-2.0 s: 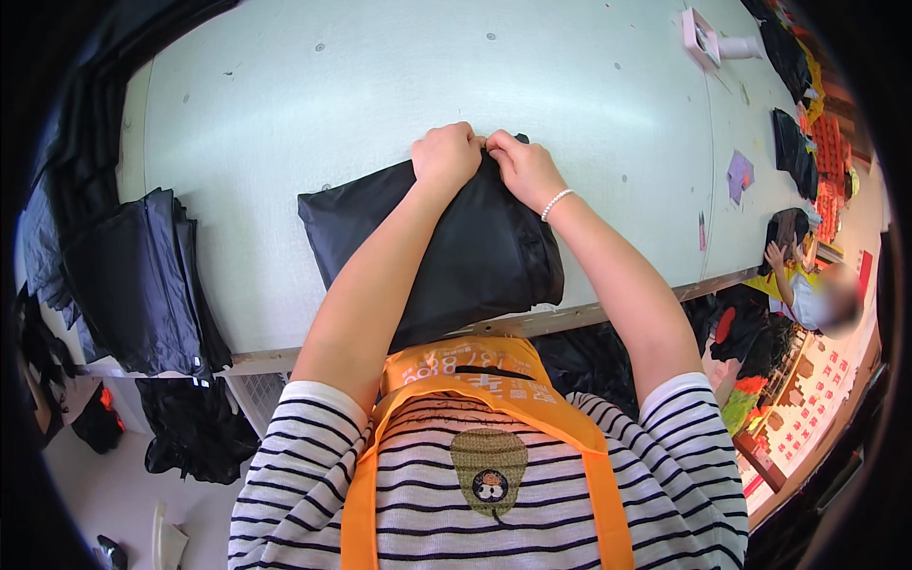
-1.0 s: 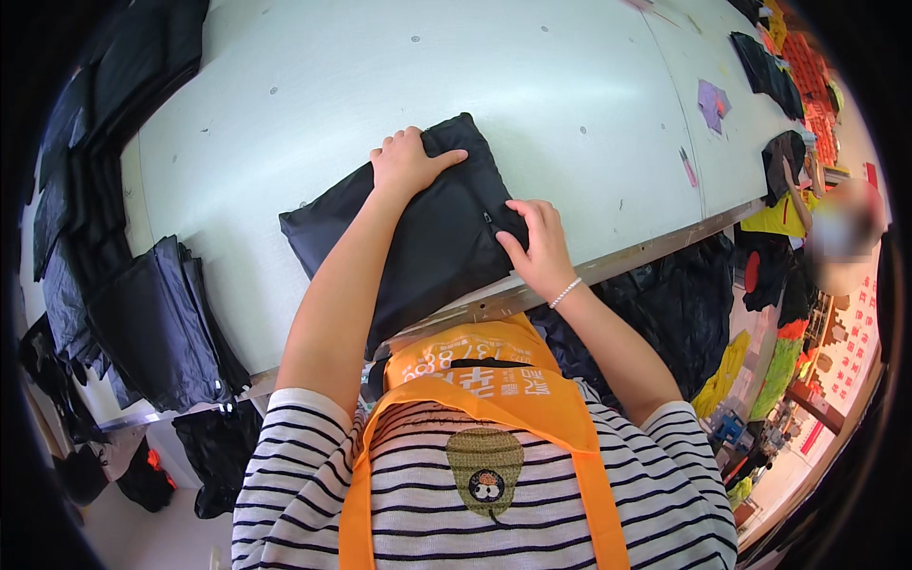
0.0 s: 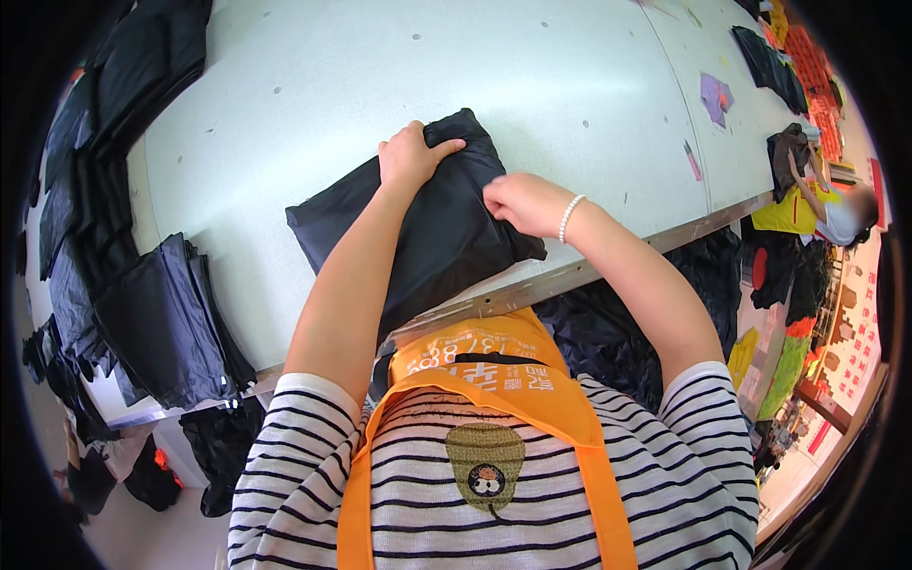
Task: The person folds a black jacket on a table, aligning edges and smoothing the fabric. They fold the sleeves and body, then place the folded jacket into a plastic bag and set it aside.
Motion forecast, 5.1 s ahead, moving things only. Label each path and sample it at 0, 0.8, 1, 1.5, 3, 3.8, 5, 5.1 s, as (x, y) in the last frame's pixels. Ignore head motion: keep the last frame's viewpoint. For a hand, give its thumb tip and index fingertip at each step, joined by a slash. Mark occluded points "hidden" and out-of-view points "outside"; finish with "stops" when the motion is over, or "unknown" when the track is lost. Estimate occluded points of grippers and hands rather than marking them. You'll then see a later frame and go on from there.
black zip pouch with HIMALAYA label: (420, 228) (453, 225) (446, 231) (427, 434) hidden hidden hidden hidden
black hooded jacket: hidden hidden hidden hidden (674, 322) (701, 289) (702, 215) (672, 226)
left hand: (464, 145)/(421, 149) (437, 244)/(390, 219) (413, 275)/(351, 273) (441, 464)/(411, 479) (550, 289)/(541, 256) (720, 348)/(721, 316) (729, 330)/(723, 273) (733, 347)/(738, 293)
right hand: (502, 215)/(501, 216) (542, 197)/(536, 196) (533, 195)/(525, 189) (451, 388)/(410, 364) (673, 354)/(683, 346) (752, 360)/(773, 339) (876, 378)/(879, 347) (869, 337)/(867, 303)

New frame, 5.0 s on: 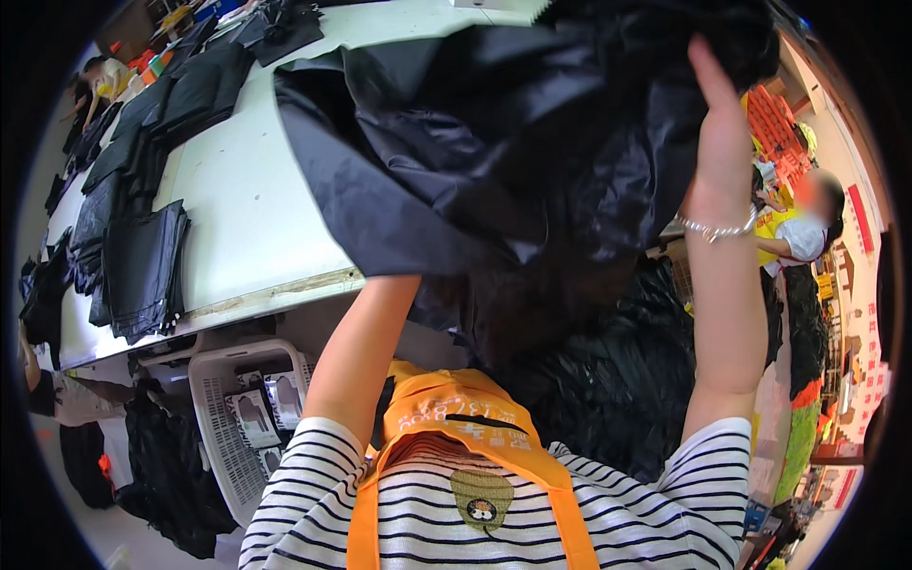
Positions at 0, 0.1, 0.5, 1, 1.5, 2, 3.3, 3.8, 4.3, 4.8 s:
black hooded jacket: (513, 164) (488, 182) (547, 233) (566, 234) (351, 277) (298, 401) (375, 197) (385, 198) stops
pink thread snips: (580, 181) (580, 181) (580, 181) (580, 181) (580, 181) (580, 181) hidden hidden (589, 196) (527, 145)
left hand: (491, 185)/(472, 148) (476, 178)/(457, 134) (512, 295)/(535, 268) (407, 277)/(402, 270) (41, 305)/(30, 285) (61, 387)/(51, 368) (266, 144)/(258, 148) (306, 164)/(304, 147) (264, 128)/(268, 128) (345, 150)/(346, 148)
right hand: (688, 45)/(646, 29) (665, 60)/(632, 48) (601, 106)/(566, 103) (683, 135)/(670, 117) (709, 272)/(594, 204) (501, 388)/(465, 337) (451, 103)/(461, 116) (461, 98)/(462, 94) (592, 211)/(599, 199) (540, 161)/(543, 145)

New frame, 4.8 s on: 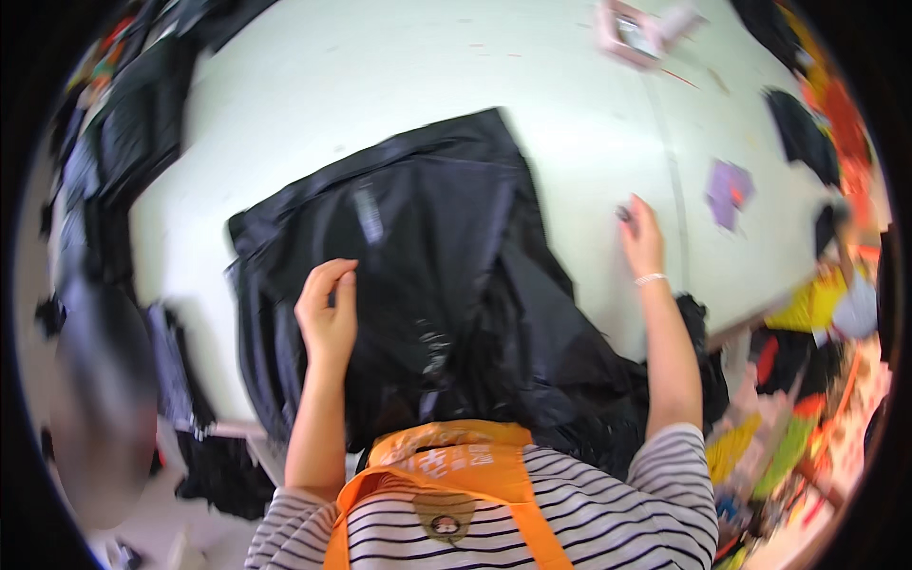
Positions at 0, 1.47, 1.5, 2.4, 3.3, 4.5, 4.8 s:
black hooded jacket: (420, 299) (401, 307) (398, 308) (385, 321) (392, 320) (391, 321) (375, 321)
pink thread snips: (624, 215) (420, 328) (419, 328) (654, 196) stops
left hand: (343, 274)/(345, 267) (424, 367)/(432, 382) (421, 368)/(431, 382) (374, 379)/(385, 385) (279, 325)/(289, 315) (267, 245)/(255, 275) (260, 261)/(241, 269)
right hand: (633, 227)/(642, 203) (425, 339)/(424, 343) (421, 339)/(422, 344) (536, 203)/(534, 190) (526, 278)/(519, 270) (390, 342)/(388, 339) (402, 377)/(398, 369)

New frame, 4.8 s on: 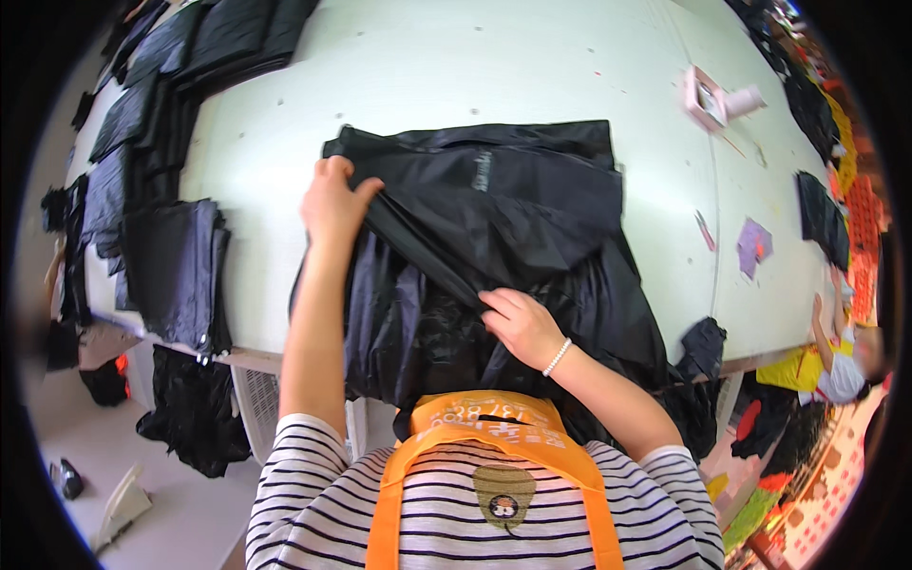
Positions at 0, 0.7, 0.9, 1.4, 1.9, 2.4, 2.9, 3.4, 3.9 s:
left hand: (377, 180)/(351, 182) (469, 331)/(475, 324) (475, 334)/(477, 323) (449, 255)/(423, 214) (474, 269)/(460, 236) (449, 204)/(450, 180) (481, 250)/(486, 219) (465, 276)/(475, 253) (466, 242)/(463, 234)
right hand: (492, 326)/(493, 316) (626, 214)/(620, 224) (608, 202)/(619, 195) (499, 280)/(502, 244) (569, 210)/(574, 191) (481, 250)/(474, 227) (510, 309)/(500, 276) (498, 241)/(509, 230) (485, 248)/(492, 240)

